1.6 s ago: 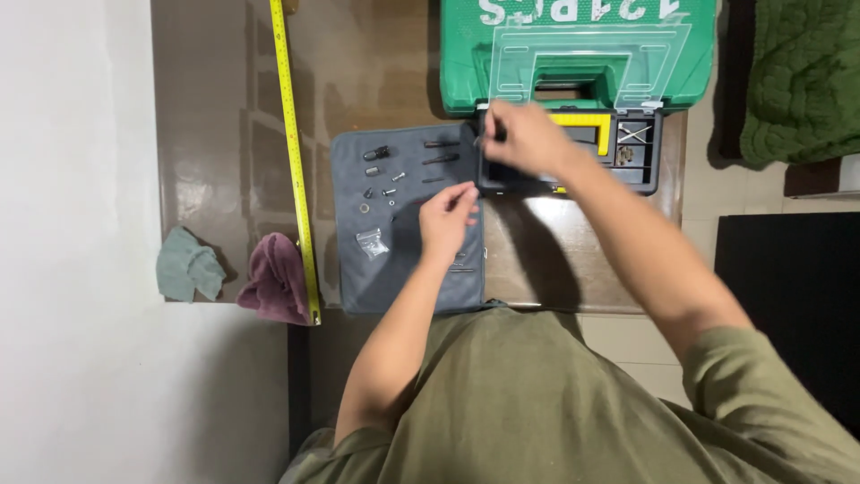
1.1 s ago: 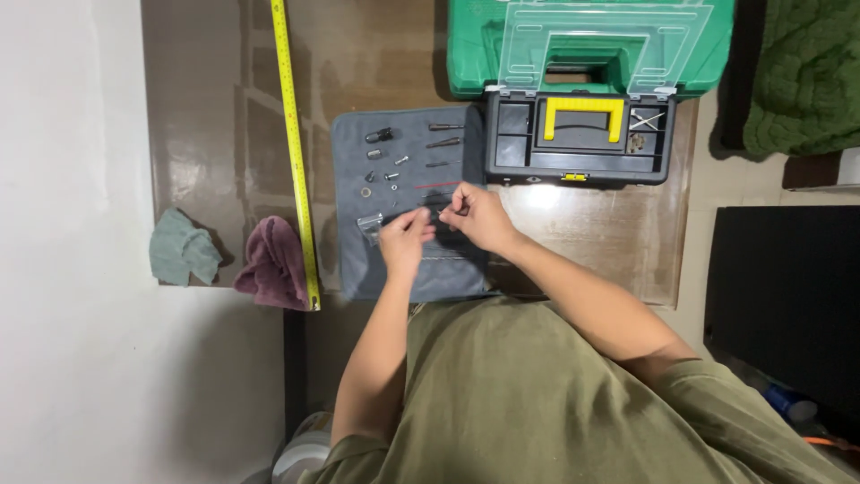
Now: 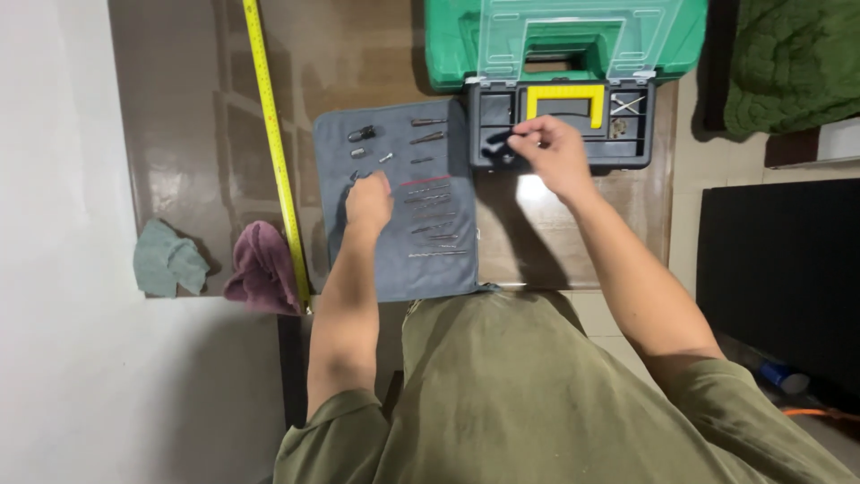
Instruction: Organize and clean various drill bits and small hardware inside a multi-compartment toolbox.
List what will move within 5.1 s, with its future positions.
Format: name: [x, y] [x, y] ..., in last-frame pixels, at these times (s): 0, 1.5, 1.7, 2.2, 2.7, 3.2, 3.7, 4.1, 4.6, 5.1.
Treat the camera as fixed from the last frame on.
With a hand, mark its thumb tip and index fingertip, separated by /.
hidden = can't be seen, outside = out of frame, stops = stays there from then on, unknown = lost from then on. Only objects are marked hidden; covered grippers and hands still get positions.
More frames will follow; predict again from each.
long silver bolt: [626, 105] [626, 105] [626, 105] [643, 95] [665, 83] [407, 224] [430, 261] [436, 261] [445, 262] [454, 262]
long silver bolt: [626, 106] [626, 106] [626, 106] [626, 106] [626, 106] [626, 106] [626, 106] [643, 94] [545, 188] [461, 268]
left hand: [387, 197]/[383, 189] [377, 205]/[376, 208] [389, 191]/[384, 193] [638, 109]/[638, 107] [656, 108]/[644, 87] [417, 226]/[411, 227] [423, 261]/[424, 260] [455, 245]/[456, 242] [530, 200]/[526, 189] [459, 266]/[457, 261]
right hand: [510, 144]/[513, 134] [592, 142]/[594, 140] [651, 135]/[652, 132] [662, 100]/[661, 96] [683, 87]/[687, 82] [511, 218]/[507, 199] [622, 143]/[625, 135] [655, 99]/[661, 94] [640, 100]/[646, 101] [483, 266]/[484, 259]

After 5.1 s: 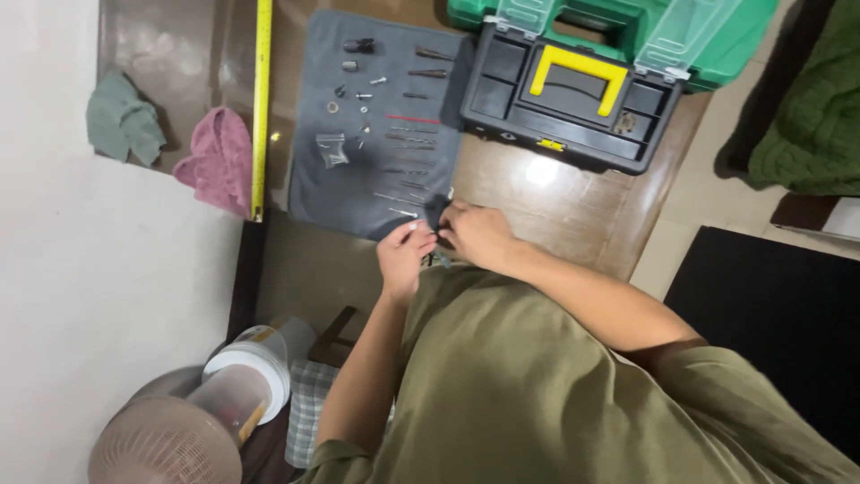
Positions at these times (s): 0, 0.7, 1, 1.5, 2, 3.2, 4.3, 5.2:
small clear plastic bag of screws: [331, 149] [331, 149] [331, 149] [331, 149] [331, 149] [358, 152] [375, 181] [356, 131]
left hand: [424, 226]/[425, 221] [444, 189]/[438, 188] [633, 148]/[630, 141] [638, 154]/[631, 150] [622, 146]/[617, 137] [371, 171]/[362, 164] [431, 194]/[424, 193] [391, 141]/[389, 137]
right hand: [445, 230]/[449, 224] [672, 152]/[679, 152] [643, 137]/[654, 140] [644, 131]/[649, 134] [657, 130]/[661, 136] [667, 150]/[673, 152] [666, 130]/[679, 132] [469, 180]/[466, 181]

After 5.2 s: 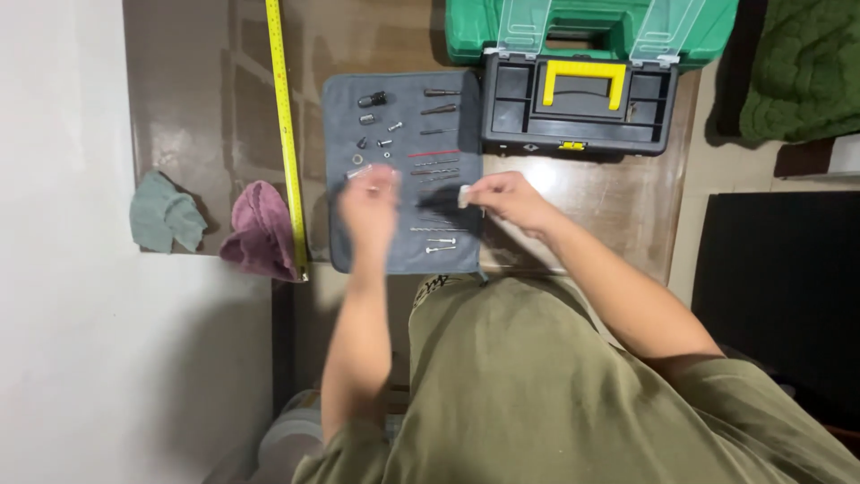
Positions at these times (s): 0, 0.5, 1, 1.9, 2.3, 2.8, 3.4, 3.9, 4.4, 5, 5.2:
small metal hook: hidden hidden hidden [528, 168] [354, 215] [364, 209] [378, 202] stops
small silver metal fitting: hidden hidden hidden hidden hidden hidden [564, 173] [390, 211] [382, 229] [396, 207] [396, 207]
left hand: [393, 177]/[390, 174] [376, 197]/[364, 192] [434, 158]/[423, 159] [519, 163]/[521, 152] [359, 207]/[351, 207] [394, 182]/[381, 181] [550, 175]/[551, 169] [392, 215]/[389, 212] [394, 224]/[386, 218] [419, 250]/[413, 243] [448, 252]/[440, 244]
right hand: [474, 196]/[471, 198] [485, 185]/[487, 183] [647, 114]/[651, 115] [535, 159]/[531, 153] [545, 159]/[546, 150] [648, 109]/[651, 107] [565, 164]/[560, 162] [453, 232]/[451, 222] [494, 220]/[492, 209] [525, 234]/[531, 217] [559, 246]/[570, 222]

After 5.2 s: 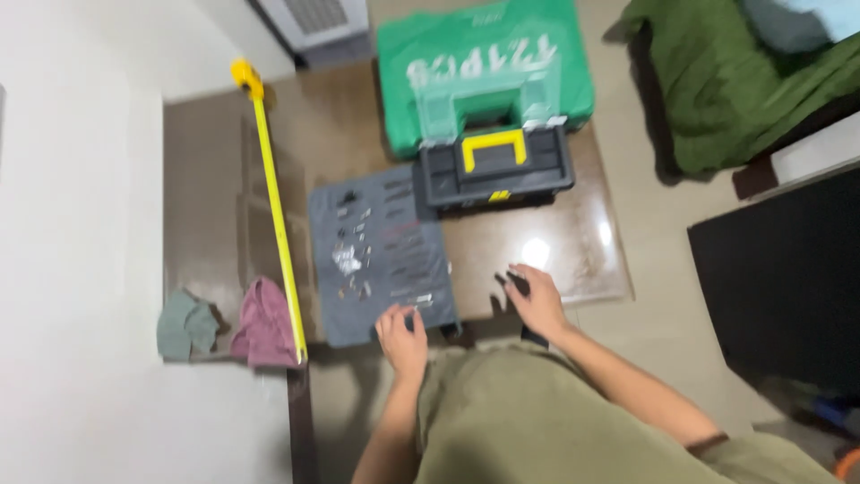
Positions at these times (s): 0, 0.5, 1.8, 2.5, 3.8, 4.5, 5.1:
pink cloth: [263, 325] [263, 325] [200, 315] [555, 187] [552, 130] [565, 134] [560, 139]
left hand: [417, 315]/[409, 310] [494, 322]/[482, 305] [159, 327]/[172, 318] [502, 151]/[493, 150] [480, 187]/[460, 167] stops
right hand: [508, 290]/[513, 268] [535, 308]/[541, 268] [441, 287]/[440, 278] [577, 181]/[573, 187] [535, 165]/[536, 140] [528, 157]/[535, 123] [524, 164]/[536, 132]

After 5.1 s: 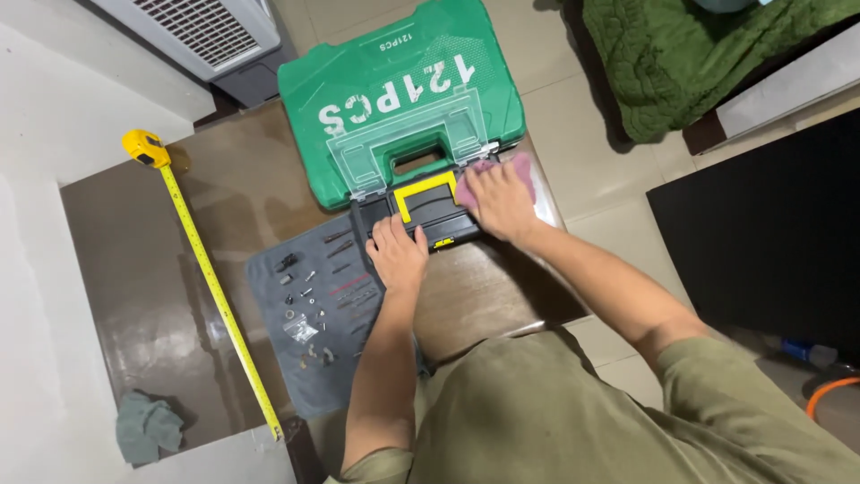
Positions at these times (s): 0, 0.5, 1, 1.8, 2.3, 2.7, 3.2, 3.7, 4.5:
pink cloth: [494, 180] [558, 198] [497, 218] [491, 217] [506, 210] [502, 209] [445, 228] [418, 227] [423, 226]
left hand: [420, 228]/[397, 212] [419, 229]/[396, 213] [417, 229]/[395, 214] [415, 231]/[394, 216] [416, 230]/[395, 214] [416, 228]/[394, 212] [357, 251]/[350, 231] [370, 248]/[361, 235] [371, 249]/[363, 234]
right hand: [465, 201]/[471, 163] [578, 184]/[582, 178] [470, 219]/[476, 199] [487, 219]/[491, 202] [526, 230]/[530, 204] [452, 253]/[486, 210] [381, 276]/[403, 241] [387, 264]/[384, 248] [391, 271]/[387, 237]

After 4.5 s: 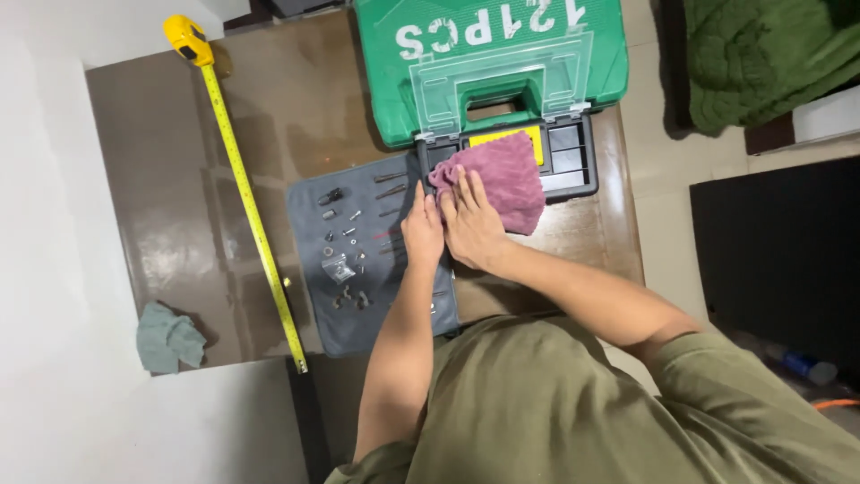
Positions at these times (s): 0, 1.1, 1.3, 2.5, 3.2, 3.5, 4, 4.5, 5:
pink cloth: [494, 183] [491, 186] [491, 193] [515, 185] [475, 224] [494, 231] [578, 214] [440, 168] [458, 144]
left hand: [430, 198]/[421, 181] [427, 200]/[422, 182] [429, 199]/[421, 182] [421, 197]/[413, 190] [429, 195]/[415, 184] [481, 222]/[466, 210] [592, 207]/[583, 189] [436, 156]/[414, 136] [454, 119]/[445, 105]
right hand: [451, 225]/[453, 188] [440, 216]/[448, 167] [449, 219]/[448, 191] [517, 189]/[522, 184] [480, 227]/[487, 215] [539, 239]/[530, 218] [613, 203]/[599, 174] [526, 184]/[531, 106] [541, 174]/[540, 152]

